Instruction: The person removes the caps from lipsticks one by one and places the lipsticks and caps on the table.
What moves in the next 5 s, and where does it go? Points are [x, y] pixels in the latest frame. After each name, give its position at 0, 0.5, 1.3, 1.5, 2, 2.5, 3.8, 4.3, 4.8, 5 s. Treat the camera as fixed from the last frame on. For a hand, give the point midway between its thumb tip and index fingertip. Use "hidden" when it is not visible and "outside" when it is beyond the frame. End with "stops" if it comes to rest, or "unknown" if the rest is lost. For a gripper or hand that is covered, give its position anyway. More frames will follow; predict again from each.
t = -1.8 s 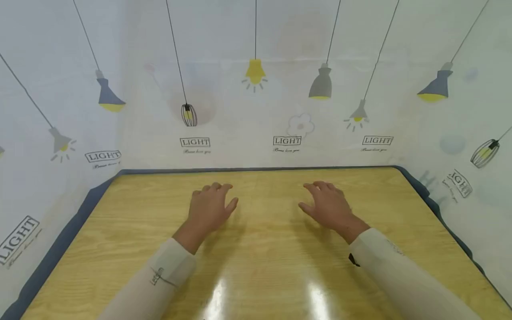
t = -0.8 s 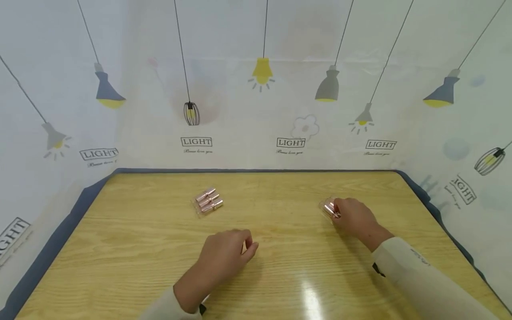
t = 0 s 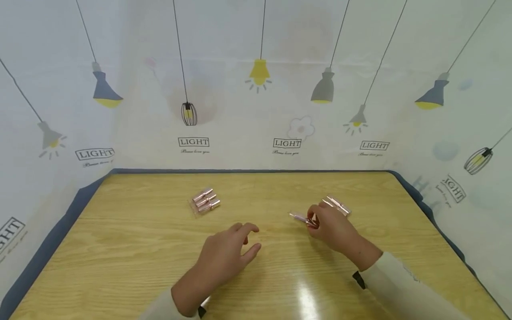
rose-gold lipstick: [305, 220] [273, 239] [273, 246] [273, 245] [275, 246] [274, 247] [274, 249] stops
clear lipstick cap: [296, 216] [263, 237] [262, 245] [262, 244] [264, 245] [264, 247] [263, 249] stops
left hand: [260, 235] [265, 234] [268, 244] [267, 244] [268, 245] [268, 246] [266, 248] stops
right hand: [307, 222] [277, 241] [276, 247] [276, 246] [279, 248] [278, 248] [278, 250] stops

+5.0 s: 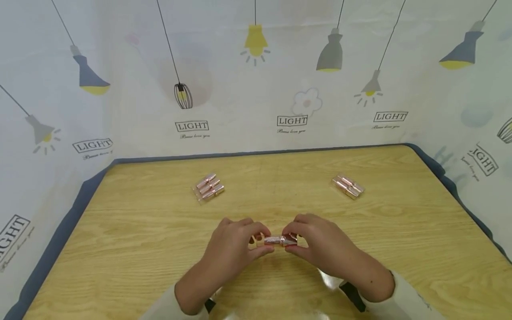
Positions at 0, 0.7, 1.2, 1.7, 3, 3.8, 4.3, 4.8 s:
rose-gold lipstick: [281, 240] [297, 228] [291, 227] [289, 223] [274, 210] stops
clear lipstick cap: [269, 240] [256, 231] [252, 218] [254, 207] [262, 209] stops
left hand: [271, 240] [259, 230] [254, 218] [258, 211] [262, 210] [261, 208] [240, 197] [219, 190]
right hand: [284, 242] [299, 230] [292, 230] [290, 225] [273, 211] stops

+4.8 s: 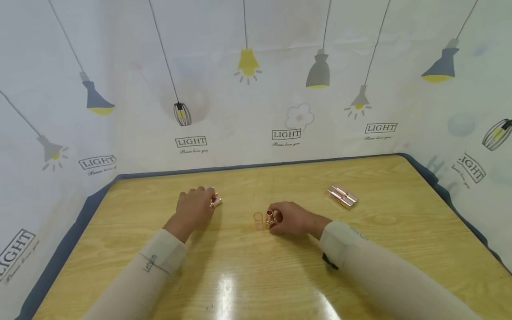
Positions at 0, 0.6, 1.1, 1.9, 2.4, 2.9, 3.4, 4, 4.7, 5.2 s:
rose-gold lipstick: [216, 203] [214, 206] [210, 202] [238, 216] [259, 228] [263, 230] [264, 231] [265, 230] [268, 227] [277, 220]
clear lipstick cap: hidden hidden hidden [229, 220] [249, 231] [253, 230] [254, 232] [253, 231] [257, 227] [249, 223]
left hand: [216, 201] [213, 206] [212, 207] [239, 216] [260, 227] [262, 229] [263, 231] [264, 230] [259, 227] [255, 223]
right hand: [269, 222] [269, 221] [272, 220] [269, 216] [266, 224] [268, 228] [269, 231] [269, 230] [273, 228] [280, 221]

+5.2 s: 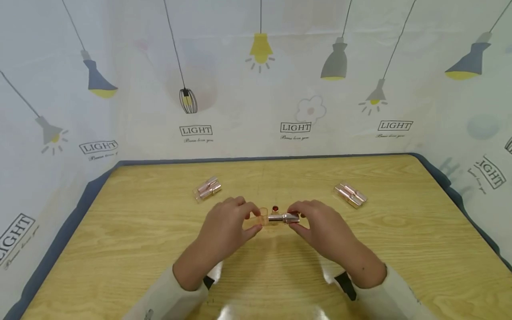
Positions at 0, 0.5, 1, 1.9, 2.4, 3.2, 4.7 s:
rose-gold lipstick: [284, 218] [287, 216] [279, 220] [280, 230] [278, 227] [278, 228] [274, 231]
right hand: [287, 219] [288, 219] [281, 222] [276, 230] [276, 229] [276, 231] [340, 195]

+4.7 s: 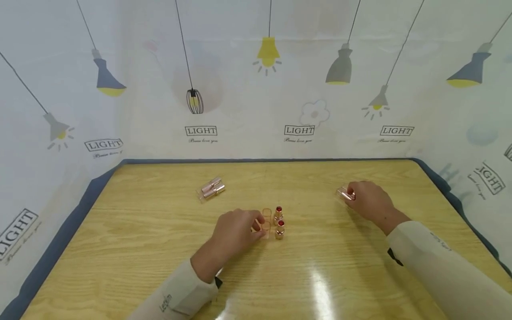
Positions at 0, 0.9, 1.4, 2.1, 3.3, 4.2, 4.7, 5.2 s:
rose-gold lipstick with clear cap: [346, 196] [348, 197] [348, 199] [315, 210] [284, 225] stops
left hand: [265, 226] [266, 227] [262, 226] [268, 214] [274, 224] [275, 225] [280, 226] [279, 229]
right hand: [342, 197] [347, 200] [347, 199] [313, 210] [282, 223] [288, 224] [286, 227] [285, 230]

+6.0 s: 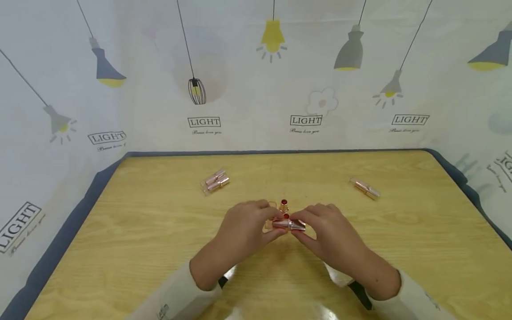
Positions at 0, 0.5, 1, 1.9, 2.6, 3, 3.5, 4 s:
left hand: [283, 224] [284, 223] [284, 224] [285, 225] [284, 228] [283, 229] [284, 234] [280, 232]
right hand: [290, 224] [291, 224] [292, 228] [293, 230] [292, 231] [291, 232] [289, 235] [292, 232]

